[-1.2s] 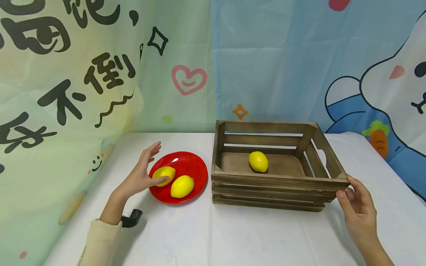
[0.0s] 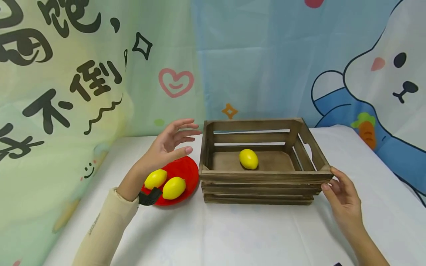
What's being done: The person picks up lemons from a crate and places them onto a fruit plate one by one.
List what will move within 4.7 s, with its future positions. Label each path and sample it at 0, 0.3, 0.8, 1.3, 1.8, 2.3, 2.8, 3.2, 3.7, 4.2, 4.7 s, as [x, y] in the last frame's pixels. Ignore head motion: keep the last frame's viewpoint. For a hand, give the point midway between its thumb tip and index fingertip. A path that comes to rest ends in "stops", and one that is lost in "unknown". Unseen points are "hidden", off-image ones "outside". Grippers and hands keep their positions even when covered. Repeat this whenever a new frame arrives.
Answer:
yellow lemon: [248, 159] [248, 159] [248, 159] [248, 159] [248, 159] [248, 159] [248, 159] [248, 159] [245, 160] [247, 156] [255, 150]
left hand: [203, 135] [218, 128] [235, 114] [255, 114] [274, 120] [283, 142] [277, 153] [266, 156] [259, 164] [260, 161] [268, 157]

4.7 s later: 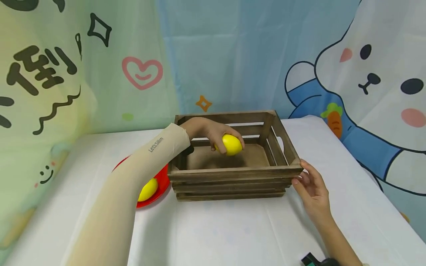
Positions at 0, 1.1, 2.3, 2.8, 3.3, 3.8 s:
yellow lemon: [229, 145] [221, 130] [156, 121] [141, 141] [143, 157] [146, 162]
left hand: [242, 151] [237, 137] [182, 120] [164, 139] [164, 153] [165, 158]

